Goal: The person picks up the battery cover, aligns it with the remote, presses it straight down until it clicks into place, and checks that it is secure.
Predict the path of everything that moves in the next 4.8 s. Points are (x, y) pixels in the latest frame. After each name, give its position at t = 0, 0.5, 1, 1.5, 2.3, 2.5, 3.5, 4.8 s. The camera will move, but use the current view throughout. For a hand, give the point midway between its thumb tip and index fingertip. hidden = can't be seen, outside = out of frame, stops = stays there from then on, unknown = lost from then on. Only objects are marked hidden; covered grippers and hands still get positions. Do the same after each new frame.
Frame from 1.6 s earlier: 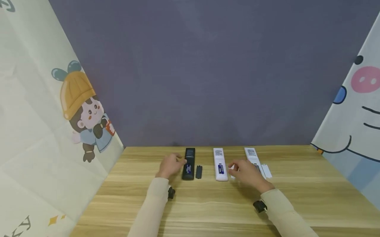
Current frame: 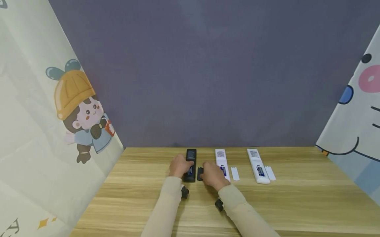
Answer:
black battery cover: (200, 174) (199, 173) (199, 172) (200, 171) (198, 169) (198, 168) (194, 165) (193, 167)
left hand: (191, 165) (192, 165) (192, 164) (190, 161) (190, 160) (190, 159) (192, 158) (192, 157)
right hand: (204, 174) (203, 174) (202, 169) (204, 168) (203, 168) (203, 166) (199, 162) (197, 163)

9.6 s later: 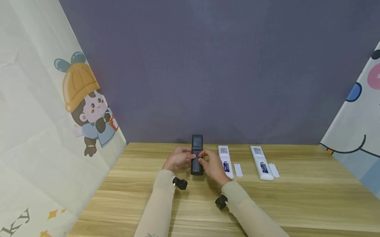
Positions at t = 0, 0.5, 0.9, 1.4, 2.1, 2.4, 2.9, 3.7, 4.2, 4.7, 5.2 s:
right hand: (200, 159) (200, 159) (201, 158) (199, 160) (199, 164) (199, 164) (199, 165) (199, 166) (199, 165) (198, 165) (199, 169)

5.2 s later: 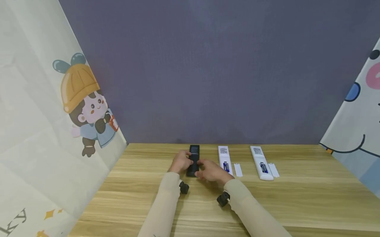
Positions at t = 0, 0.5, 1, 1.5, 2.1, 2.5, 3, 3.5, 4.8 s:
white battery cover: (238, 170) (238, 170) (238, 170) (238, 170) (238, 170) (238, 165) (238, 165) (238, 164) (236, 156)
left hand: (193, 159) (201, 146) (216, 151) (224, 158) (227, 157) (227, 158) (228, 157) (225, 156) (225, 152)
right hand: (198, 169) (212, 153) (233, 151) (240, 159) (242, 164) (241, 164) (242, 164) (242, 162) (240, 152)

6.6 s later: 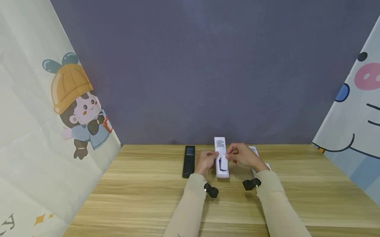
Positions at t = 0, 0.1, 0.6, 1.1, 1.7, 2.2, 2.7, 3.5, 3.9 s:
white remote control: (221, 157) (221, 157) (222, 157) (221, 159) (221, 162) (221, 162) (221, 162) (222, 159) (222, 148)
white battery cover: (224, 162) (224, 162) (223, 163) (222, 166) (221, 170) (221, 170) (221, 170) (222, 166) (224, 154)
left hand: (220, 154) (220, 154) (220, 154) (220, 156) (219, 159) (219, 159) (219, 159) (220, 155) (220, 145)
right hand: (229, 158) (229, 158) (229, 158) (227, 161) (226, 166) (225, 166) (225, 166) (227, 162) (228, 150)

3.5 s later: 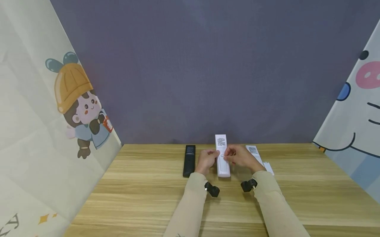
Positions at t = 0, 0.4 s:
white remote control: (223, 156) (223, 146)
white battery cover: (223, 163) (224, 152)
left hand: (221, 153) (221, 143)
right hand: (228, 159) (228, 147)

